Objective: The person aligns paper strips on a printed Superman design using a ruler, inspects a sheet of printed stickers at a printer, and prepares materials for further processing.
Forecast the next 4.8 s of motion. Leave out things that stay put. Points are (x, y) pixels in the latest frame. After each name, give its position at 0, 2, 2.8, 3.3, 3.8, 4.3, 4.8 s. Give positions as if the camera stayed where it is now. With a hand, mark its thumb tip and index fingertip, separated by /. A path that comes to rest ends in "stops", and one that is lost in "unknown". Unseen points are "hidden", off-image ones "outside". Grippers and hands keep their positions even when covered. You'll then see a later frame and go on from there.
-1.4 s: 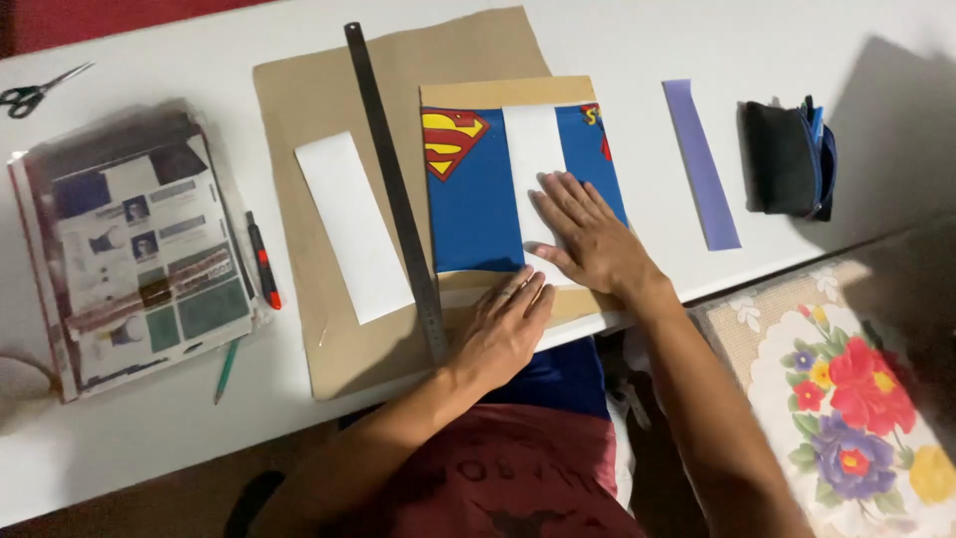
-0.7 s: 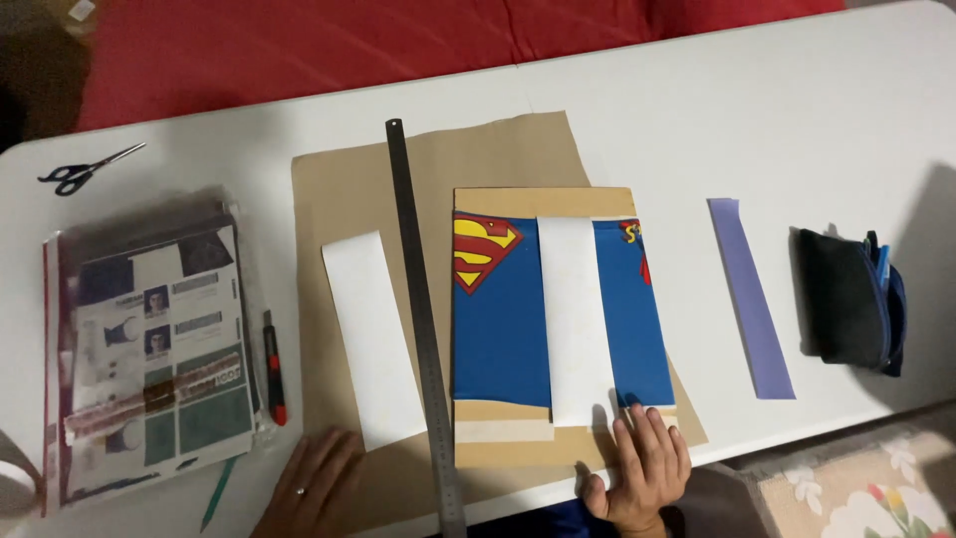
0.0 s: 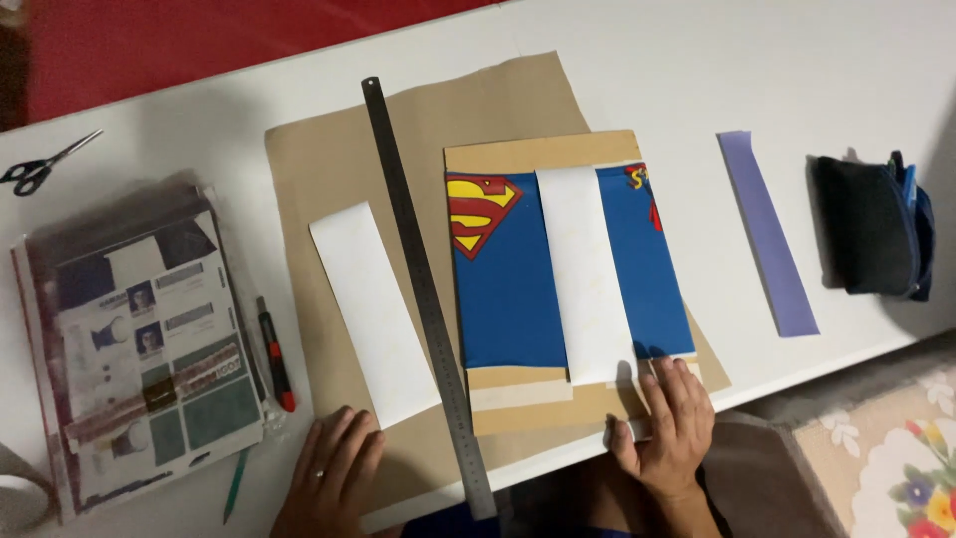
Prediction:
left hand: (414, 527)/(384, 435) outside outside unknown
right hand: (619, 422)/(646, 377) outside outside unknown

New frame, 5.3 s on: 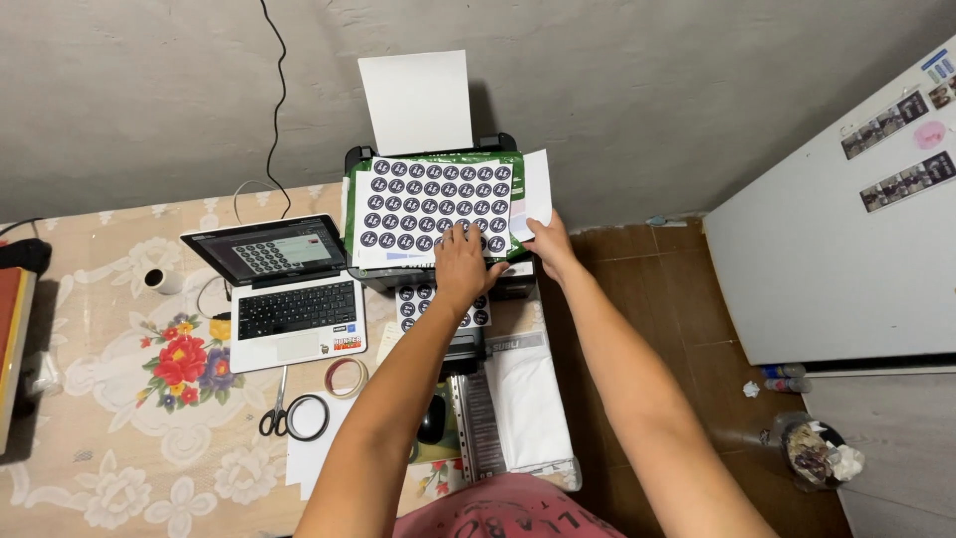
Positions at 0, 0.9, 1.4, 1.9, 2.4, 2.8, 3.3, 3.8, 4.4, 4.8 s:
left hand: (505, 265)/(474, 228) (520, 223)/(511, 222) (520, 231)/(512, 230) (520, 230)/(514, 230) (523, 234)/(514, 233) (522, 229)/(513, 230) (520, 226)/(518, 216) (524, 213)/(534, 208) (535, 223)/(530, 222) (530, 210)/(522, 213)
right hand: (524, 216)/(533, 205) (531, 223)/(533, 206) (532, 208)/(535, 205) (532, 216)/(533, 208) (537, 214)/(538, 209) (545, 221)/(546, 212) (541, 209)/(552, 202) (550, 205)/(555, 198) (544, 194)/(548, 193) (535, 195)/(542, 199)

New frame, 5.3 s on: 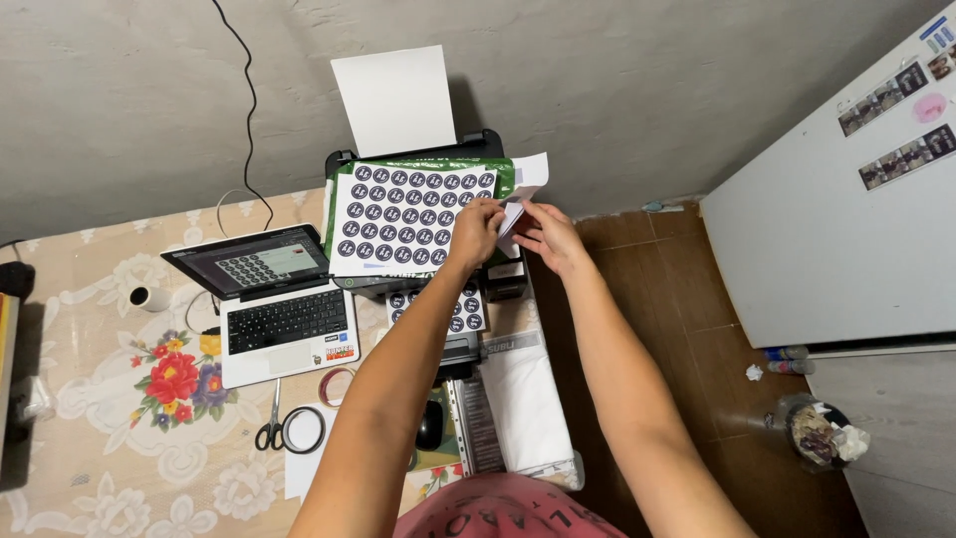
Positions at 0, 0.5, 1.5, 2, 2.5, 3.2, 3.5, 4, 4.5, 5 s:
blank white paper sheet: hidden (528, 229) (532, 237) (602, 197) (355, 438) outside outside outside outside outside
blank white paper sheet: hidden (528, 229) (532, 237) (602, 197) (355, 438) outside outside outside outside outside
left hand: (505, 213)/(506, 214) (504, 214)/(504, 218) (515, 238)/(515, 240) (515, 258)/(505, 250) (389, 336)/(429, 336) outside outside outside outside outside
right hand: (522, 198)/(525, 203) (536, 226)/(542, 214) (537, 229)/(538, 211) (637, 195)/(648, 178) (396, 360)/(423, 329) (116, 496)/(99, 464) outside outside outside outside

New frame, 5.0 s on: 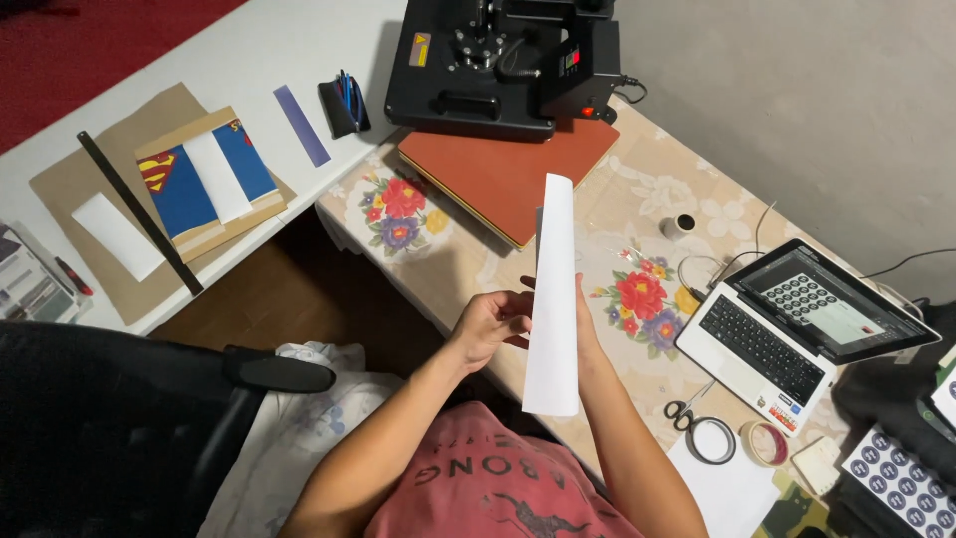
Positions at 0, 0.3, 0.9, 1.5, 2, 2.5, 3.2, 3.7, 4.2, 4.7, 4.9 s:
blank white paper sheet: (556, 296) (560, 291) (524, 254) (445, 195) (417, 176) (419, 165) (330, 124) (284, 90) (279, 70) (275, 58) (258, 36)
blank white paper sheet: (556, 296) (560, 291) (524, 254) (445, 195) (417, 176) (419, 165) (330, 124) (284, 90) (279, 70) (275, 58) (258, 36)
left hand: (540, 319)/(538, 308) (547, 318)/(542, 307) (510, 263)/(508, 258) (402, 172)/(426, 182) (392, 144)/(407, 151) (392, 139)/(409, 146) (291, 88)/(311, 96) (250, 53)/(256, 54) (236, 50)/(231, 41) (246, 23)/(246, 20) outside
right hand: (579, 271)/(524, 277) (579, 263)/(524, 274) (536, 231)/(499, 252) (457, 174)/(450, 202) (441, 140)/(445, 160) (434, 123)/(421, 153) (351, 99)/(344, 126) (312, 71)/(321, 88) (311, 67)/(326, 45) (296, 51)/(309, 35) (296, 36)/(311, 23)

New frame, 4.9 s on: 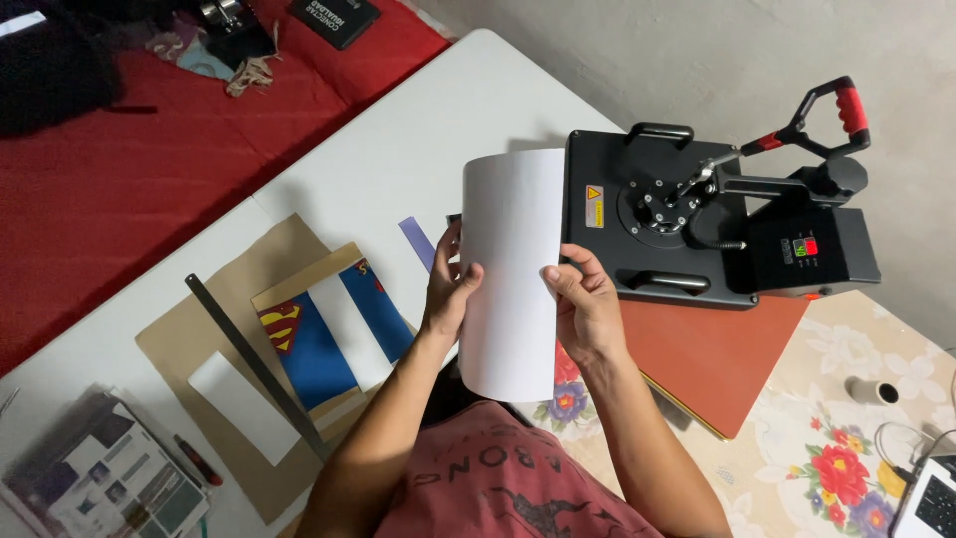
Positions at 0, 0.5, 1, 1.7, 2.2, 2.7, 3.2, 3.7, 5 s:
blank white paper sheet: (511, 275) (526, 281) (533, 270) (547, 263) (550, 259) (571, 340) (595, 354) (571, 296) (602, 413)
blank white paper sheet: (511, 275) (527, 280) (531, 270) (546, 263) (547, 252) (542, 241) (545, 249) (529, 288) (402, 389)
left hand: (486, 257)/(459, 218) (519, 256)/(489, 212) (518, 257)/(497, 223) (529, 248)/(514, 218) (531, 247)/(502, 216) (548, 251)/(494, 210) (550, 245)/(487, 211) (528, 260)/(564, 253) (378, 388)/(379, 403)
right hand: (551, 271)/(563, 252) (580, 286)/(525, 243) (583, 283)/(529, 248) (562, 295)/(547, 258) (557, 301)/(553, 250) (565, 293)/(581, 248) (581, 299)/(594, 260) (560, 304)/(573, 311) (627, 417)/(636, 428)

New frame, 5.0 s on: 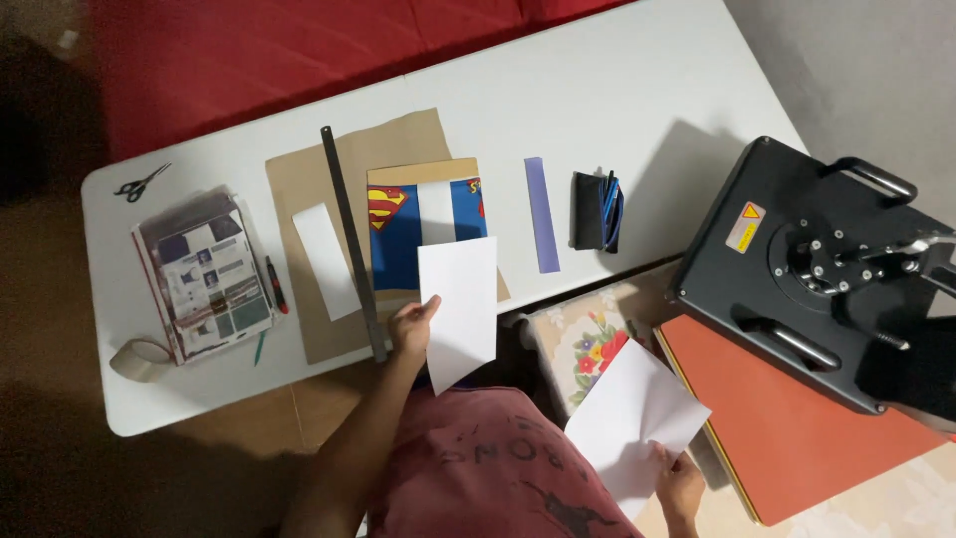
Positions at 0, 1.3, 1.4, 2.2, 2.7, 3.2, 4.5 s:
blank white paper sheet: (633, 426) (515, 207) (514, 204) (549, 152) stops
blank white paper sheet: (459, 309) (280, 266) (276, 264) (301, 268) (347, 129) (382, 148) (402, 92)
left hand: (439, 298)/(434, 312) (258, 261)/(261, 272) (256, 258)/(259, 272) (281, 253)/(277, 276) (304, 119)/(305, 126) (333, 178)/(326, 162) (347, 90)/(343, 84)
right hand: (656, 443)/(658, 458) (536, 195)/(540, 204) (538, 192)/(541, 201) (549, 180)/(579, 169) (414, 215)/(414, 181) (418, 203)/(427, 206) (460, 173)/(455, 163)

